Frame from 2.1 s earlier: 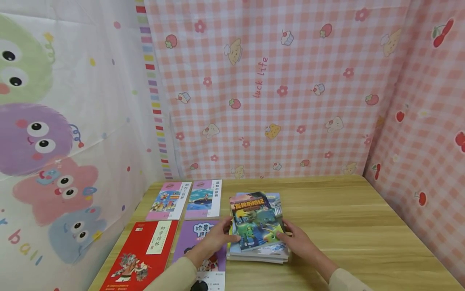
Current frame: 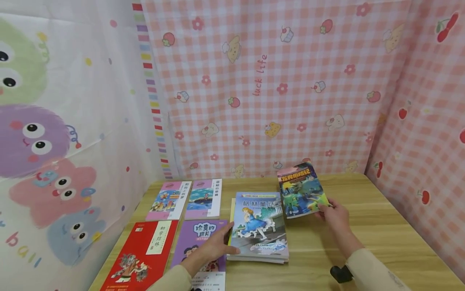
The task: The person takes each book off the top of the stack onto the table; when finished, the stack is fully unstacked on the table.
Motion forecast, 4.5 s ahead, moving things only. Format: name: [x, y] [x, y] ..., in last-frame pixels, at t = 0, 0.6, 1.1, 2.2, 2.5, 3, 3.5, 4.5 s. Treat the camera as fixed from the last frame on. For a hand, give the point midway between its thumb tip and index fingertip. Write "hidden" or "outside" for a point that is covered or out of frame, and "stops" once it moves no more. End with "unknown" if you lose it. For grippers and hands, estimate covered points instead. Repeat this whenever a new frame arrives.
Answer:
blue fairy tale book with girl and horse: [259, 225] [259, 225] [259, 225] [259, 225] [263, 224] [264, 223] [266, 222] [292, 205]
right hand: [316, 200] [317, 204] [314, 198] [284, 215] [282, 219] [281, 227] [284, 225] [311, 209]

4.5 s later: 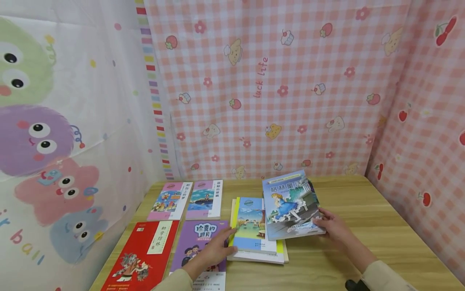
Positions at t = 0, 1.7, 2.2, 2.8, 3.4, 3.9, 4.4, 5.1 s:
blue fairy tale book with girl and horse: [291, 205] [342, 194] stops
light blue book with white title strip: [252, 223] [252, 223] [252, 223] [252, 223] [252, 223] [259, 223] [262, 225] [284, 226]
right hand: [311, 210] [370, 199] [368, 200] [323, 195] [281, 220] [278, 222] [279, 230] [301, 232]

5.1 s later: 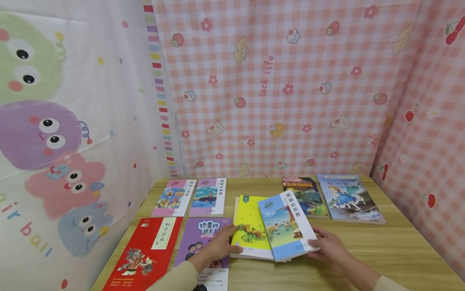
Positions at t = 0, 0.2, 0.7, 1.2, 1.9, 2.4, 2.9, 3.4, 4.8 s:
light blue book with white title strip: [288, 225] [297, 227] [323, 243] stops
yellow book: [250, 227] [250, 227] [250, 227] [250, 227] [250, 227] [250, 227] [250, 227] [261, 224] [290, 229]
right hand: [305, 231] [315, 234] [339, 253] [336, 257] [304, 228] [285, 227] [284, 227] [282, 221] [311, 217]

